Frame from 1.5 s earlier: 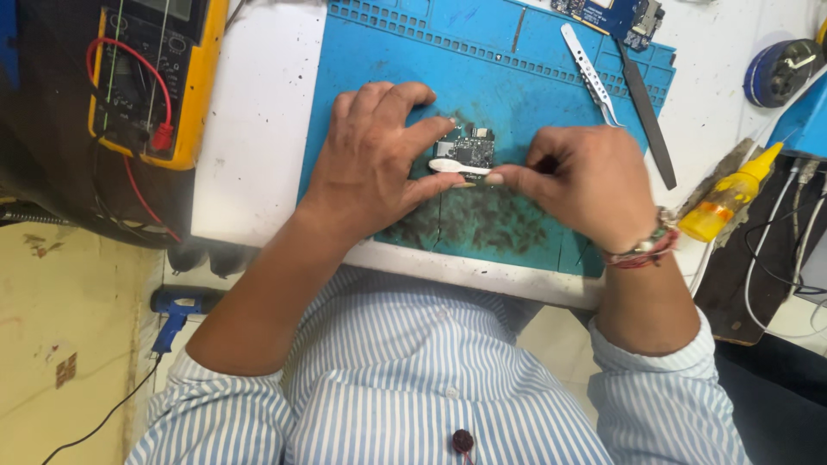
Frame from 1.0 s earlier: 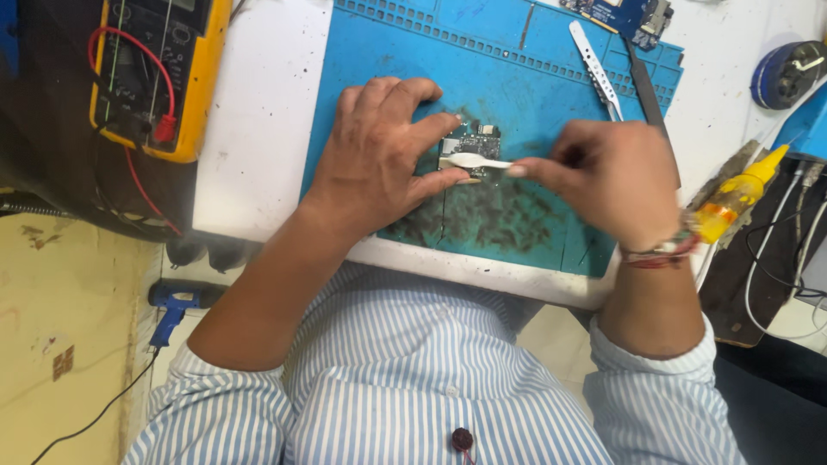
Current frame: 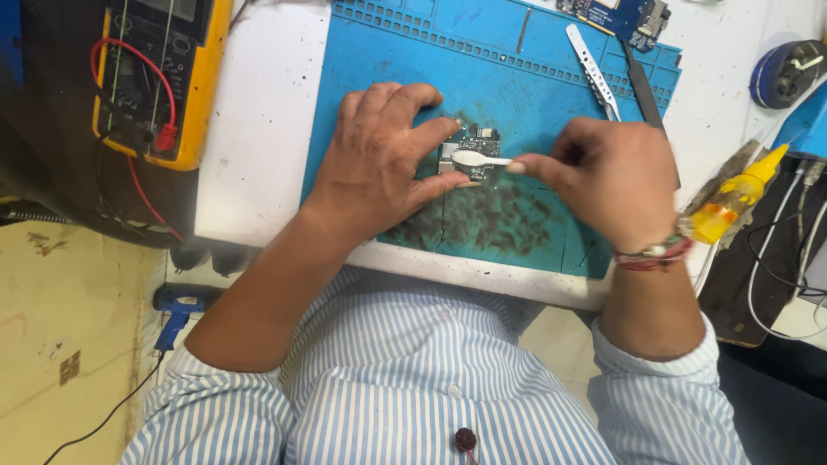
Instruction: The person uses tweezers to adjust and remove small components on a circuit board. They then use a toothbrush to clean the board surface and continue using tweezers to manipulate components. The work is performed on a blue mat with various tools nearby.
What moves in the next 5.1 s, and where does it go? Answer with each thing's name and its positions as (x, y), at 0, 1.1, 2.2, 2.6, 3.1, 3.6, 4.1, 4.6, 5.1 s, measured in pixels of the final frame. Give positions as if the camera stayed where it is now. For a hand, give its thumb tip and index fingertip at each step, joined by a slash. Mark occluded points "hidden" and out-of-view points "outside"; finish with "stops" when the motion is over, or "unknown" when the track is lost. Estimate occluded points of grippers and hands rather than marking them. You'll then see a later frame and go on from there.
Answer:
white and yellow toothbrush: (534, 165) (519, 170) (581, 149) (557, 129) (556, 164) (542, 154) (525, 156) (533, 155) (521, 171)
left hand: (460, 183)/(450, 126) (458, 184)/(449, 126) (460, 187)/(454, 127) (483, 192)/(435, 129) (466, 200)/(457, 130) (466, 200)/(469, 140) stops
right hand: (513, 169)/(561, 162) (505, 176)/(555, 169) (565, 145)/(601, 147) (546, 118)/(566, 117) (543, 163)/(569, 155) (529, 156)/(573, 146) (510, 161)/(565, 149) (516, 163)/(571, 154) (511, 176)/(564, 164)

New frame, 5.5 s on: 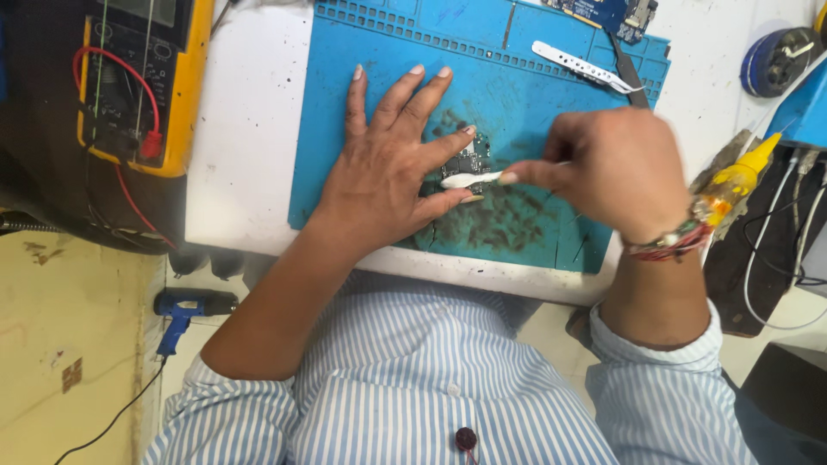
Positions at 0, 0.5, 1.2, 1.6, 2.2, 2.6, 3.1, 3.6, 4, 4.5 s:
small dark green circuit board: (467, 164) (467, 164) (467, 164) (467, 164) (467, 164) (467, 164) (468, 162) (466, 165) (441, 163) (444, 165)
white and yellow toothbrush: (523, 174) (520, 157) (501, 178) (667, 47) (652, 37) stops
perforated metal tweezers: (584, 68) (584, 68) (584, 68) (584, 68) (609, 50) (536, 138) (603, 98) (586, 92) (545, 120) (540, 129)
left hand: (469, 200)/(468, 135) (468, 200)/(469, 134) (469, 199)/(468, 134) (472, 198)/(470, 133) (475, 206)/(442, 138) (465, 183)/(454, 140) (465, 171)/(438, 140) (461, 202)/(476, 141) (433, 194)/(422, 134) (445, 203)/(426, 136)
right hand: (513, 176)/(564, 161) (504, 162)/(556, 147) (491, 183)/(539, 166) (666, 60)/(686, 65) (590, 85)/(604, 61) (492, 164)/(502, 146) (543, 111)/(550, 101) (553, 81)/(545, 71) (508, 118)/(517, 101) (499, 135)/(510, 117)

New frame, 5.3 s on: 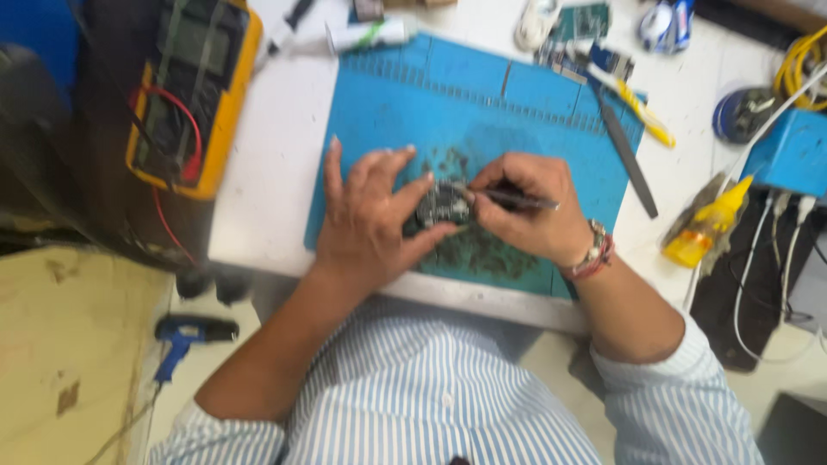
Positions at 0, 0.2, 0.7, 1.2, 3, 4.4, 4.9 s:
perforated metal tweezers: (510, 198) (508, 203) (505, 207) (501, 214) (498, 221) (541, 187) (520, 187)
left hand: (449, 239)/(427, 185) (446, 239)/(429, 186) (445, 239)/(429, 188) (444, 239)/(428, 191) (446, 239)/(427, 190) (441, 230)/(414, 228) (447, 238)/(421, 185)
right hand: (477, 202)/(482, 191) (472, 205)/(480, 194) (469, 207)/(476, 196) (466, 215)/(470, 201) (463, 216)/(471, 203) (490, 185)/(498, 173) (482, 179)/(485, 160)

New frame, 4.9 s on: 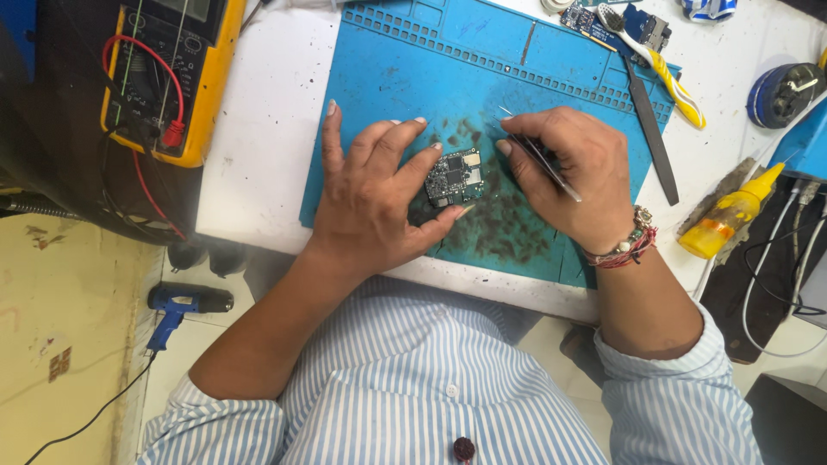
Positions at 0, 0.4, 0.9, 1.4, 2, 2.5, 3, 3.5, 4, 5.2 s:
perforated metal tweezers: (541, 158) (532, 166) (533, 160) (536, 153) (541, 151) (522, 165) stops
left hand: (457, 211)/(432, 151) (457, 205)/(431, 154) (456, 205)/(428, 160) (457, 221)/(432, 182) (457, 213)/(444, 144) stops
right hand: (501, 147)/(506, 126) (498, 152)/(505, 135) (504, 149)/(515, 133) (506, 148)/(515, 129) (504, 158)/(505, 137) (498, 180)/(487, 160) stops

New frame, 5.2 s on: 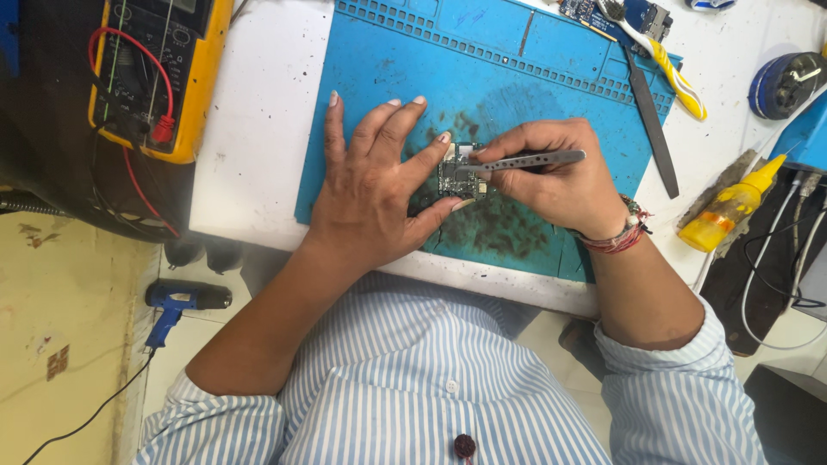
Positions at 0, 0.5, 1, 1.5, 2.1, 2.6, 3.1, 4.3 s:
perforated metal tweezers: (521, 161) (520, 160) (518, 161) (525, 183) (553, 125) (550, 118) (542, 152) (530, 162)
left hand: (460, 207)/(442, 143) (459, 206)/(443, 142) (458, 208)/(441, 141) (445, 190)/(432, 187) (455, 204)/(453, 141) (451, 207)/(461, 129) (460, 195)/(456, 115) (458, 189)/(452, 118)
right hand: (492, 176)/(485, 158) (491, 176)/(484, 157) (491, 178)/(483, 156) (491, 189)/(493, 166) (518, 117)/(516, 105) (515, 118)/(516, 100) (508, 156)/(510, 153) (496, 163)/(501, 160)

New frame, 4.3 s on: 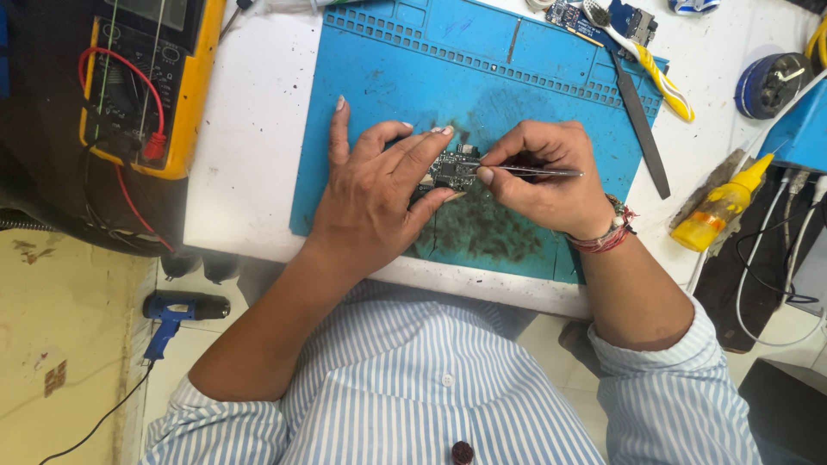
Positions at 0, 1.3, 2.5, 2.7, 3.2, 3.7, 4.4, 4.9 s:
perforated metal tweezers: (522, 169) (524, 162) (542, 151) (524, 181) (544, 156) (513, 203) (503, 202) (501, 207)
left hand: (453, 196)/(446, 129) (454, 197)/(446, 141) (455, 197)/(445, 144) (453, 189)/(441, 171) (455, 202)/(442, 143) stops
right hand: (490, 171)/(494, 168) (488, 168)/(497, 162) (506, 148)/(512, 142) (489, 178)/(496, 167) (503, 158)/(510, 138) (486, 190)/(484, 177) (480, 190)/(475, 176) (478, 190)/(476, 180)

